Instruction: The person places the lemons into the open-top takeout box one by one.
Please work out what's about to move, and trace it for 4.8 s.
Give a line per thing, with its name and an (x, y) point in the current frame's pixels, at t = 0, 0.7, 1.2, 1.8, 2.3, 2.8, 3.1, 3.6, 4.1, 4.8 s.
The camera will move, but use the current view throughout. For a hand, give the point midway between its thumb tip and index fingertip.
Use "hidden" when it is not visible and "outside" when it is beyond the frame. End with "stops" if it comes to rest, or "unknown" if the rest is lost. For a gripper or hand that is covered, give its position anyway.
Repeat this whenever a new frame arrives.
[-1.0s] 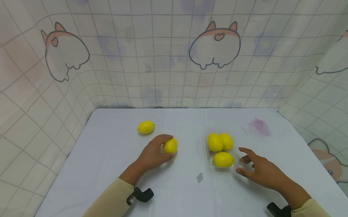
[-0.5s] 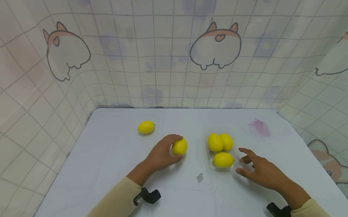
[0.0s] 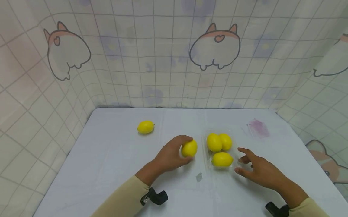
yellow lemon: (189, 149) (198, 150) (204, 151) (212, 152) (215, 154) stops
left hand: (191, 147) (199, 149) (206, 149) (213, 151) (215, 152) (211, 153) (202, 149) (186, 143) (180, 141) (166, 135)

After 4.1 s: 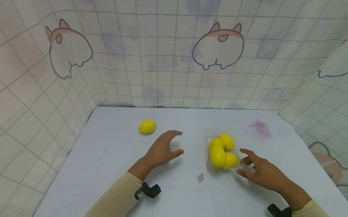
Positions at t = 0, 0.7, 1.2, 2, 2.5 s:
left hand: (182, 141) (168, 135) (158, 130) (149, 126) (147, 126)

